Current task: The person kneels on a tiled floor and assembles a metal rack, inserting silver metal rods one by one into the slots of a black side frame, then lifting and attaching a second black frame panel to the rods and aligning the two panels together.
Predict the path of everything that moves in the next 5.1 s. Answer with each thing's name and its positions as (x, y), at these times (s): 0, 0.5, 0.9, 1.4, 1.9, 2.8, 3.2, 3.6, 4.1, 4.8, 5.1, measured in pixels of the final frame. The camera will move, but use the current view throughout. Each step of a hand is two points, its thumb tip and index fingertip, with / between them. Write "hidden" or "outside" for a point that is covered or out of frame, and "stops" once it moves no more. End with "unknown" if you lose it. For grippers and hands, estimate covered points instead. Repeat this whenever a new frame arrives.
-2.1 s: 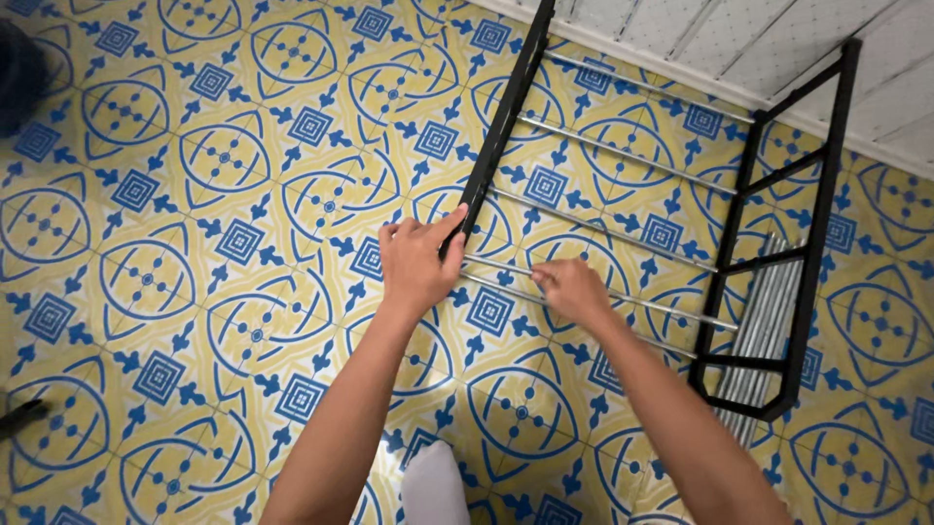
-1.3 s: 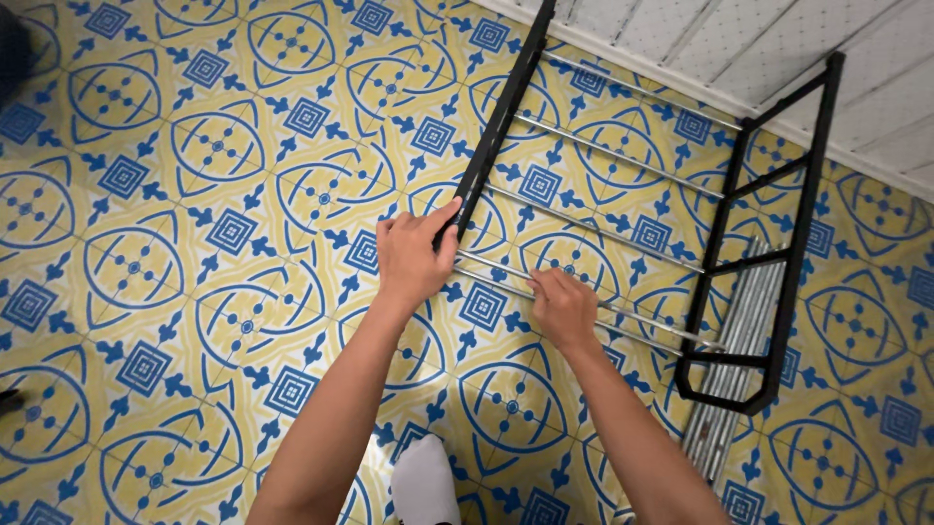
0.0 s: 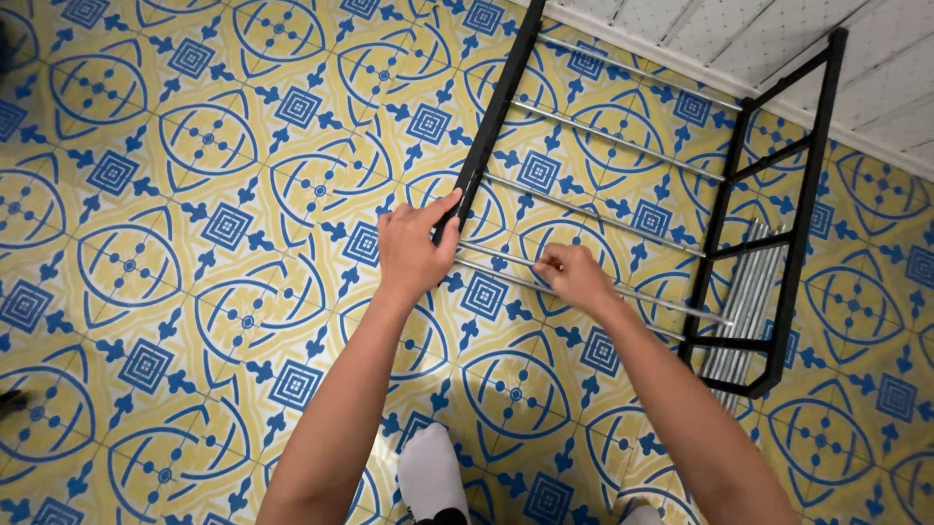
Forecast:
silver metal rod: (595, 283) (593, 281) (599, 283) (595, 282) (602, 278) (601, 278) (605, 281) (598, 280) (605, 288) (649, 253) (632, 256)
left hand: (456, 224)/(458, 194) (455, 223)/(456, 193) (455, 222)/(456, 194) (451, 221)/(453, 194) (448, 219)/(453, 190) (449, 220)/(452, 191) (450, 221)/(453, 194) (451, 221)/(454, 193) (453, 222)/(455, 193) (530, 253)/(532, 221) (564, 261)/(566, 247)
right hand: (537, 268)/(544, 270) (538, 267)/(541, 263) (555, 272)/(540, 264) (537, 260)/(528, 270) (542, 264)/(546, 266) (544, 268)/(548, 265) (550, 268)/(554, 270) (545, 268)/(549, 267) (550, 274)/(551, 276) (580, 256)/(590, 251) (596, 261)/(593, 254)

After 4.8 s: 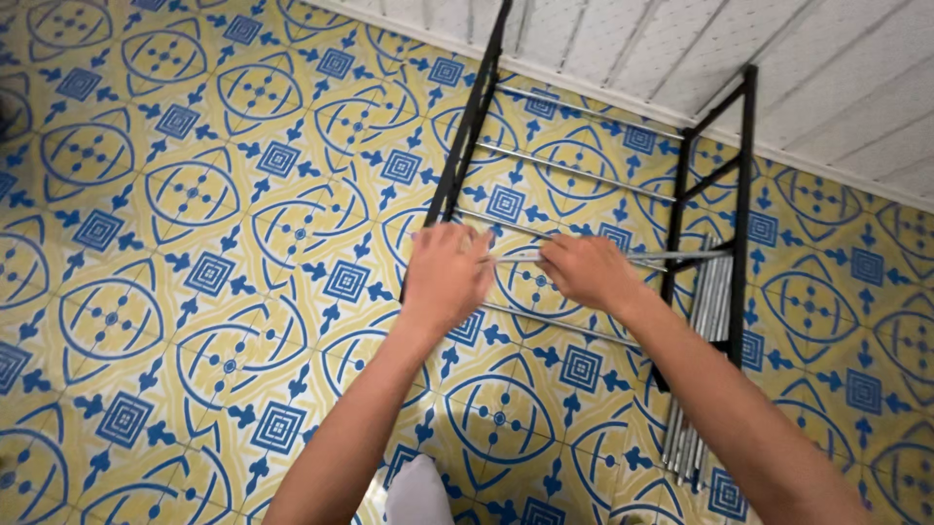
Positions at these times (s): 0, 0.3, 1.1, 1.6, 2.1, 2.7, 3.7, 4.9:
black metal rack with silver crossbars: (587, 216) (587, 216) (587, 216) (587, 216) (599, 203) (613, 203) (589, 201) (607, 227)
silver metal rod: (601, 257) (583, 259) (831, 280) (776, 306) (714, 345) (713, 344) hidden hidden
silver metal rod: (543, 318) (543, 318) (543, 318) (543, 318) (543, 318) (543, 318) (554, 318) (607, 362)
silver metal rod: (562, 241) (562, 241) (562, 241) (562, 241) (562, 241) (562, 241) (573, 237) (604, 265)
left hand: (492, 263)/(492, 234) (522, 267)/(522, 255) (750, 313)/(747, 302) (746, 338)/(750, 282) (725, 340)/(731, 282) (742, 345)/(747, 284) (637, 334)/(634, 307) (780, 262)/(760, 217)
right hand: (541, 265)/(550, 260) (553, 267)/(551, 261) (816, 292)/(855, 288) (768, 309)/(765, 305) (704, 324)/(709, 324) (676, 334)/(688, 334) (684, 354)/(681, 334) (725, 308)/(707, 315)

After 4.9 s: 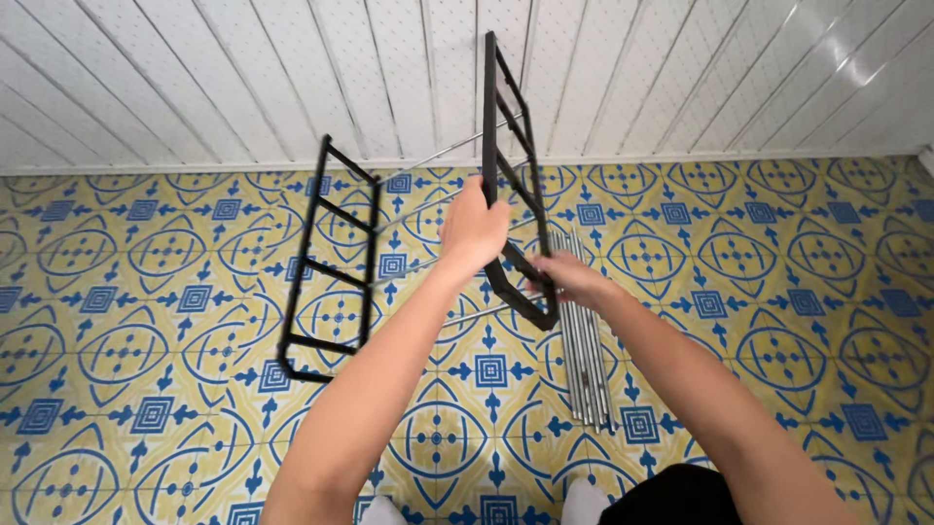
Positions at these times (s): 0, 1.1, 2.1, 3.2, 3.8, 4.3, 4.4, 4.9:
black metal rack with silver crossbars: (423, 226) (468, 196) (390, 197) (428, 218) (432, 217) (428, 212) (425, 212) (431, 217)
silver metal rod: (455, 321) (521, 286) (414, 279) (428, 299) (445, 296) (431, 284) (429, 285) (438, 294)
silver metal rod: (445, 258) hidden (407, 191) (430, 220) stops
left hand: (498, 202)/(485, 182) (470, 210)/(444, 175) (288, 237)/(269, 206) (311, 285)/(303, 267) (332, 289)/(309, 260) (317, 296)/(304, 264) stops
right hand: (533, 258)/(531, 270) (472, 157)/(481, 178) (506, 306)/(509, 292) (534, 305)/(538, 293) (453, 309)/(449, 281) (390, 289)/(394, 281) (390, 289)/(393, 283) (403, 296)/(403, 297)

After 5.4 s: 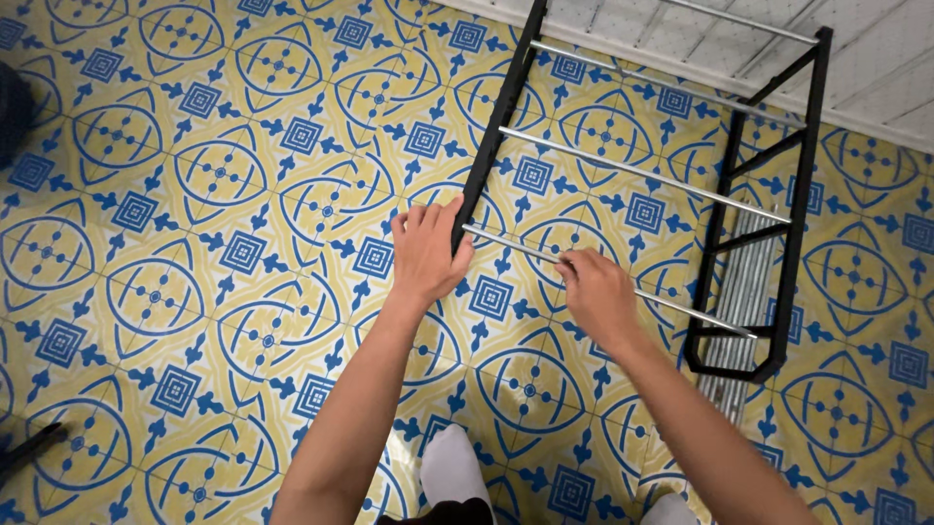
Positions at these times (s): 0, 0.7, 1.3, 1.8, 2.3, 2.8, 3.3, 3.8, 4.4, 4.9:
black metal rack with silver crossbars: (642, 178) (644, 179) (642, 179) (645, 174) (645, 174) (645, 174) (633, 159) (652, 150) (663, 154) (662, 164)
silver metal rod: (610, 283) (610, 286) (618, 287) (605, 213) (744, 219) (857, 228) (823, 273) (761, 310) (762, 310) hidden
left hand: (465, 240)/(458, 199) (463, 237)/(459, 201) (459, 234)/(455, 196) (553, 248)/(543, 220) (751, 250)/(728, 241) (861, 231)/(843, 227) (806, 269)/(818, 224) (798, 271)/(803, 225) (755, 232)/(760, 192) (673, 197)/(680, 149)
right hand: (560, 265)/(564, 260) (561, 260)/(561, 283) (581, 267)/(578, 262) (603, 202)/(592, 206) (768, 169)/(734, 180) (866, 262)/(840, 255) (813, 272)/(808, 283) (726, 293)/(735, 300) (719, 307)/(734, 305) (764, 246)/(807, 208)

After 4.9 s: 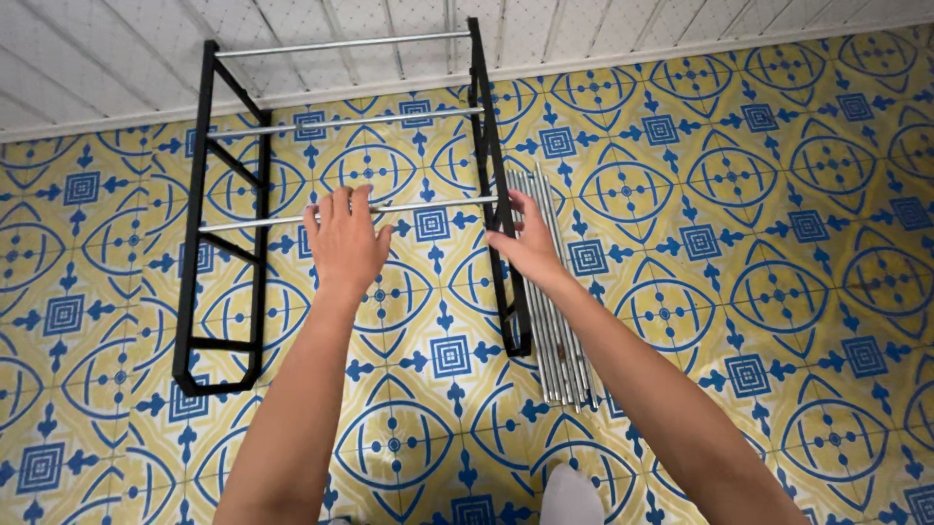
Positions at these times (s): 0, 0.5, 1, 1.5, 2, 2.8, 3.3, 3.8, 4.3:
black metal rack with silver crossbars: (358, 209) (349, 247) (351, 259) stops
silver metal rod: (350, 213) (346, 253) (349, 269) stops
left hand: (386, 231)/(365, 191) (362, 270)/(347, 232) (363, 279)/(353, 267) (361, 272)/(351, 274) (364, 272)/(354, 274) (358, 274)/(345, 282) (361, 275)/(346, 275) (356, 276)/(343, 283) (357, 275)/(342, 271)
right hand: (491, 236)/(510, 192) (497, 273)/(511, 223) (505, 280)/(514, 232) (507, 281)/(509, 228) (503, 280)/(507, 228) (509, 281)/(512, 230) (504, 281)/(509, 228) (500, 278)/(508, 231) (481, 272)/(504, 221)

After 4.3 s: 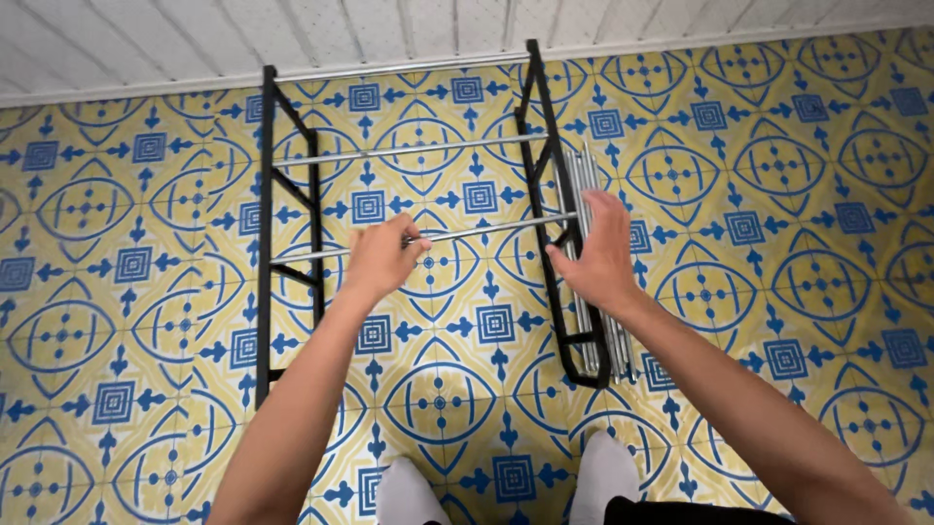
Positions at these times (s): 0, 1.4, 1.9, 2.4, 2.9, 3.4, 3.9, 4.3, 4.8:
black metal rack with silver crossbars: (423, 230) (425, 221) (426, 224) (421, 222) (407, 208) (404, 204) (415, 210) (409, 217) (405, 241)
silver metal rod: (423, 238) (484, 224) (502, 205) (587, 169) (586, 249) (585, 253) hidden hidden hidden
left hand: (428, 245)/(413, 240) (270, 270)/(255, 254) (305, 255)/(282, 228) (505, 216)/(504, 192) (565, 230)/(553, 192) (560, 230)/(548, 190) (562, 225)/(547, 188) (464, 204)/(462, 168) (407, 201)/(395, 170)
right hand: (554, 248)/(586, 196) (492, 227)/(484, 229) (509, 213)/(508, 206) (595, 186)/(591, 186) (566, 239)/(571, 238) (553, 259)/(563, 262) (565, 205)/(565, 211) (531, 187)/(552, 150) (547, 232)/(562, 193)

